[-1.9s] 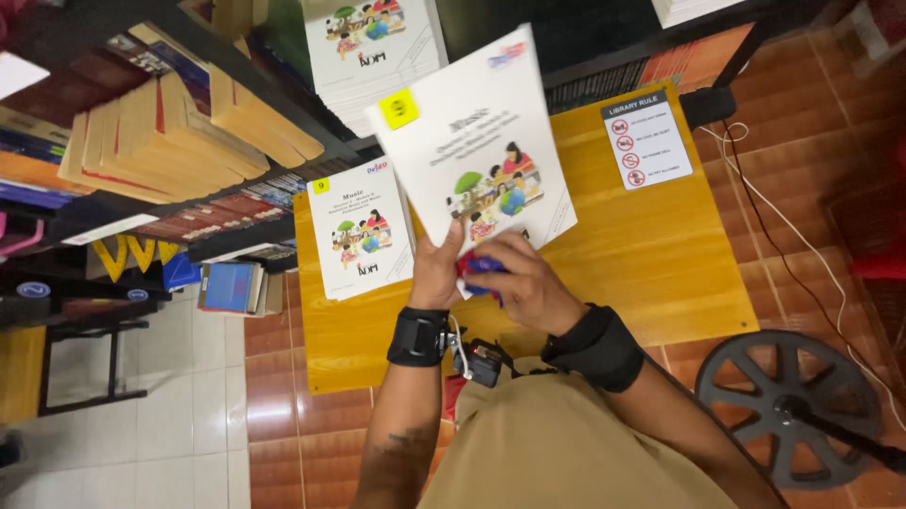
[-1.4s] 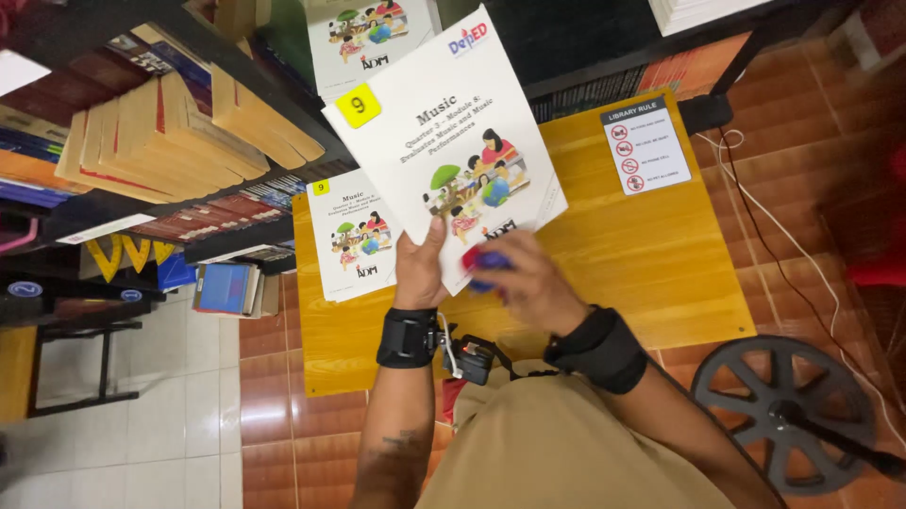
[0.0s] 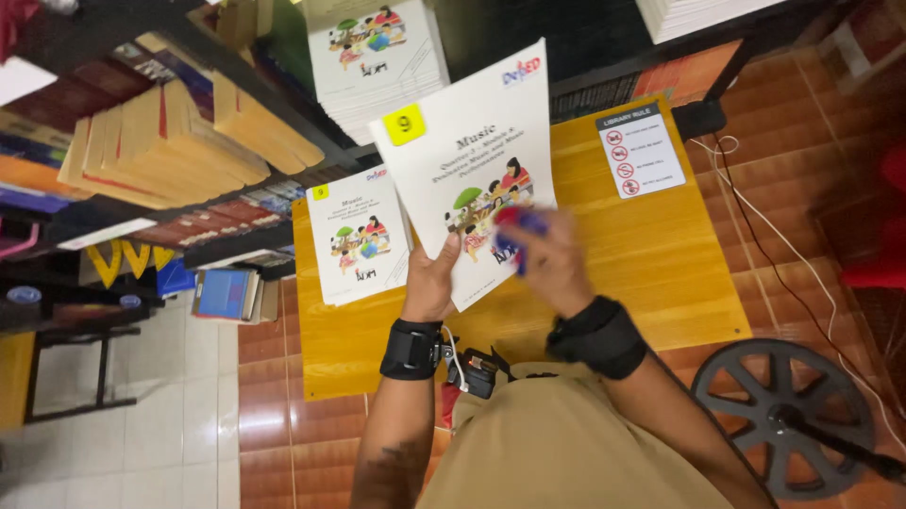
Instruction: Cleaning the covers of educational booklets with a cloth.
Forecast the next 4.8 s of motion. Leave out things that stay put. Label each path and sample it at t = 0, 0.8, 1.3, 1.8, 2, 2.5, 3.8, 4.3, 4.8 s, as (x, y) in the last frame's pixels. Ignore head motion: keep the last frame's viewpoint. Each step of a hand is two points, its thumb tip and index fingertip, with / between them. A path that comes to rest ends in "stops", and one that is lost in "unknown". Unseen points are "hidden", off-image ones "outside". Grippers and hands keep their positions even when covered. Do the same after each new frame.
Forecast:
white Music booklet: (473, 173) (501, 210) (487, 222) (507, 230) (514, 241) (547, 216) (550, 235) (573, 257) (628, 266)
red and blue cloth: (518, 230) (548, 230) (598, 220) (596, 192) (530, 188) (510, 224) (488, 232) (529, 253) (598, 265)
left hand: (454, 237)/(464, 218) (493, 259)/(460, 199) (442, 251)/(441, 230) (481, 258)/(481, 233) (516, 269)/(514, 229) (513, 270)/(519, 234) (495, 264)/(513, 253) (517, 277)/(536, 258) (562, 282)/(584, 269)
right hand: (533, 247)/(501, 230) (520, 247)/(539, 212) (569, 229)/(589, 200) (585, 191)/(604, 165) (523, 214)/(522, 174) (531, 244)/(509, 209) (502, 255)/(484, 222) (529, 276)/(520, 242) (606, 289)/(596, 255)

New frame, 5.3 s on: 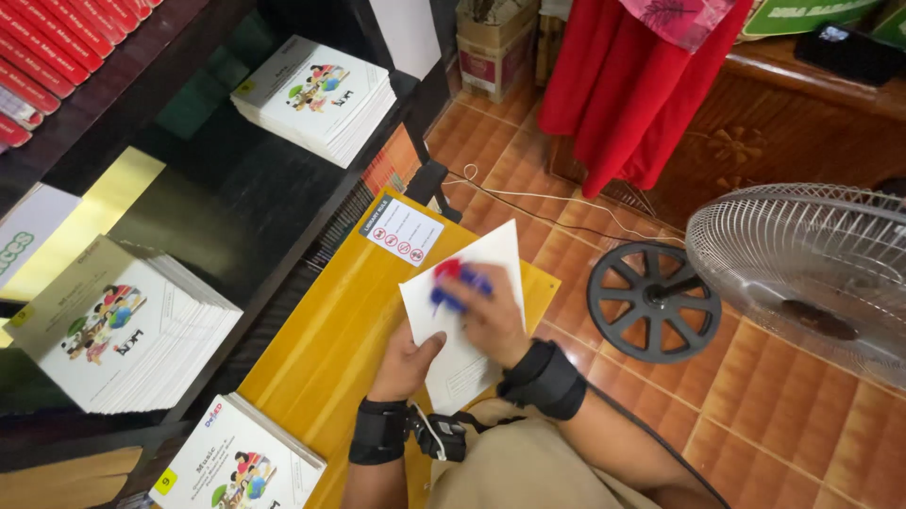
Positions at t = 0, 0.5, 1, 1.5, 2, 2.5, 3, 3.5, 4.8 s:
white Music booklet: (462, 314) (456, 324) (428, 344) (419, 365) (403, 343) (404, 311) (409, 311) (399, 323) (383, 331)
red and blue cloth: (459, 284) (475, 268) (462, 270) (467, 278) (416, 313) (367, 350) (380, 337) (433, 280) (405, 329)
left hand: (442, 338)/(443, 310) (442, 344)/(445, 317) (409, 362)/(415, 337) (397, 390)/(406, 366) (394, 372)/(395, 347) (353, 351)/(377, 318) (357, 352)/(375, 314) (365, 339)/(373, 317) (348, 349)/(360, 323)
right hand: (469, 307)/(442, 285) (481, 295)/(456, 269) (464, 294)/(444, 269) (461, 291)/(454, 269) (432, 333)/(401, 311) (395, 356)/(356, 349) (405, 350)/(367, 342) (446, 302)/(414, 282) (428, 344)/(392, 334)

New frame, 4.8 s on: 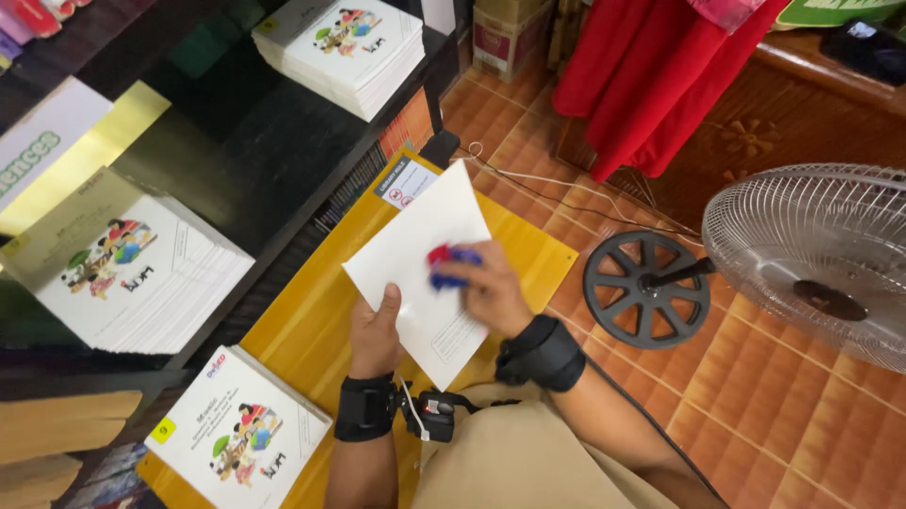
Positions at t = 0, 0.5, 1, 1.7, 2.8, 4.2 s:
white Music booklet: (425, 271) (424, 270) (404, 286) (378, 276) (388, 260) (402, 225)
red and blue cloth: (452, 266) (427, 290) (411, 297) (387, 340) (434, 236) (425, 243)
left hand: (391, 286)/(398, 265) (394, 304)/(403, 279) (394, 336)/(398, 306) (361, 334)/(375, 310) (376, 304)/(372, 289) (388, 272)/(396, 250)
right hand: (473, 283)/(441, 269) (450, 310)/(413, 297) (430, 319)/(395, 304) (413, 353)/(377, 344) (451, 251)/(419, 245) (447, 258)/(408, 250)

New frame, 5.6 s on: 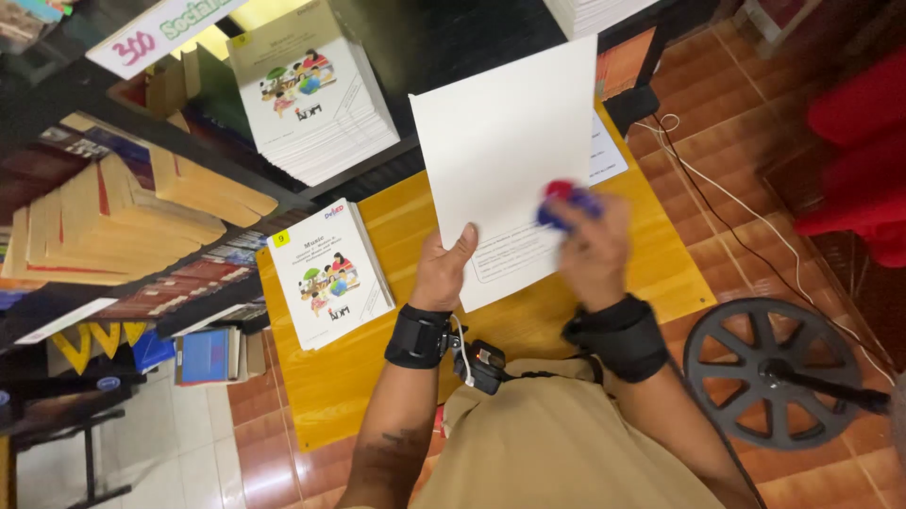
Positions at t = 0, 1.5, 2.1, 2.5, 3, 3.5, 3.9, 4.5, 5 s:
white Music booklet: (507, 173) (475, 141) (476, 147) (480, 170) (492, 188) (497, 200) (507, 210) (504, 223) (499, 224)
red and blue cloth: (568, 205) (536, 222) (533, 218) (519, 223) (496, 245) (519, 246) (527, 253) (525, 261) (524, 262)
left hand: (472, 229)/(485, 215) (447, 203)/(461, 185) (446, 216)/(458, 198) (456, 225)/(474, 211) (463, 243)/(479, 227) (495, 271)/(498, 233) (510, 295)/(504, 229) (515, 299)/(502, 225) (515, 302)/(496, 226)
right hand: (575, 229)/(549, 203) (541, 246)/(514, 229) (552, 241)/(520, 213) (539, 246)/(506, 218) (512, 261)/(490, 236) (519, 250)/(503, 221) (517, 256)/(513, 229) (502, 281)/(508, 241) (508, 281)/(508, 239)

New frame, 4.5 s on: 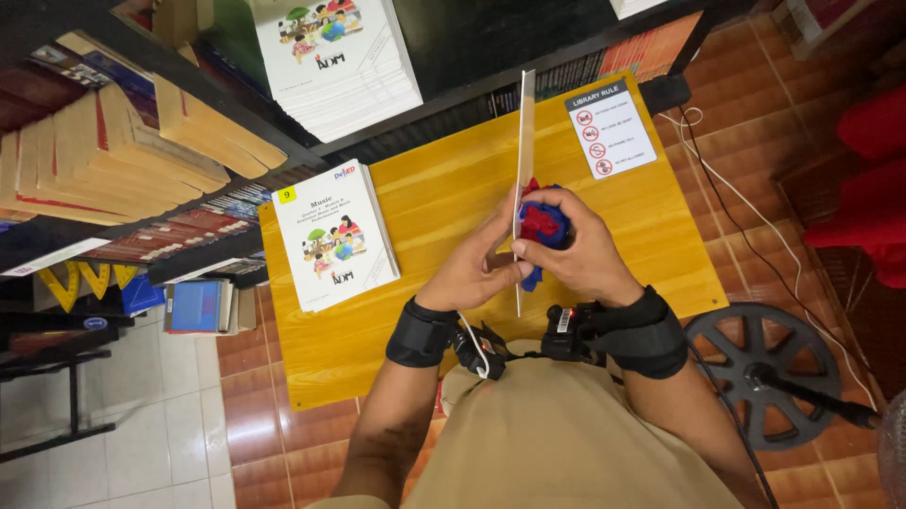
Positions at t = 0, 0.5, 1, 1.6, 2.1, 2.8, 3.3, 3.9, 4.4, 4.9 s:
white Music booklet: (524, 187) (518, 188) (518, 189) (516, 188) (512, 176) (499, 167) (503, 171) stops
red and blue cloth: (541, 229) (540, 230) (540, 231) (545, 230) (574, 227) (641, 207) (642, 210) (650, 211) (650, 213) (622, 220)
left hand: (527, 266)/(521, 189) (527, 270)/(515, 189) (528, 271)/(515, 190) (521, 266)/(514, 192) (484, 252)/(492, 197) (412, 245)/(419, 203) (411, 248)/(421, 208) (408, 248)/(417, 208) (405, 250)/(413, 211) (426, 253)/(430, 214)
right hand: (516, 247)/(525, 207) (521, 248)/(525, 205) (522, 247)/(527, 206) (529, 241)/(528, 201) (550, 223)/(554, 192) (628, 194)/(637, 175) (628, 198)/(638, 180) (635, 197)/(644, 181) (636, 199)/(646, 183) (604, 204)/(609, 186)

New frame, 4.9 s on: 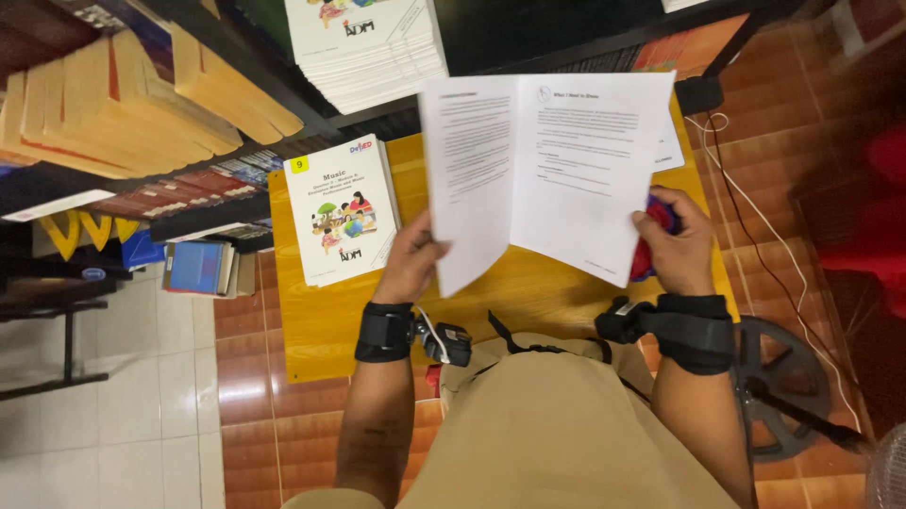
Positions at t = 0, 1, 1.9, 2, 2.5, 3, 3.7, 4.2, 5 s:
white Music booklet: (531, 174) (385, 160) (335, 68) (333, 64) (335, 51) (346, 23) (363, 17) (370, 25) (369, 30)
red and blue cloth: (653, 233) (537, 232) (433, 157) (429, 150) (429, 134) (441, 93) (449, 49) (450, 37) (449, 39)
left hand: (446, 248)/(455, 208) (360, 244)/(355, 225) (313, 146)/(292, 118) (311, 139)/(287, 111) (327, 147)/(284, 107) (334, 116)/(290, 76) (332, 84)/(295, 50) (328, 82)/(302, 55) (324, 82)/(301, 60)
right hand: (636, 215)/(643, 197) (523, 219)/(537, 213) (420, 131)/(423, 107) (421, 124)/(424, 101) (419, 118)/(423, 92) (426, 82)/(429, 58) (425, 63)/(430, 22) (424, 47)/(432, 9) (421, 44)/(431, 10)

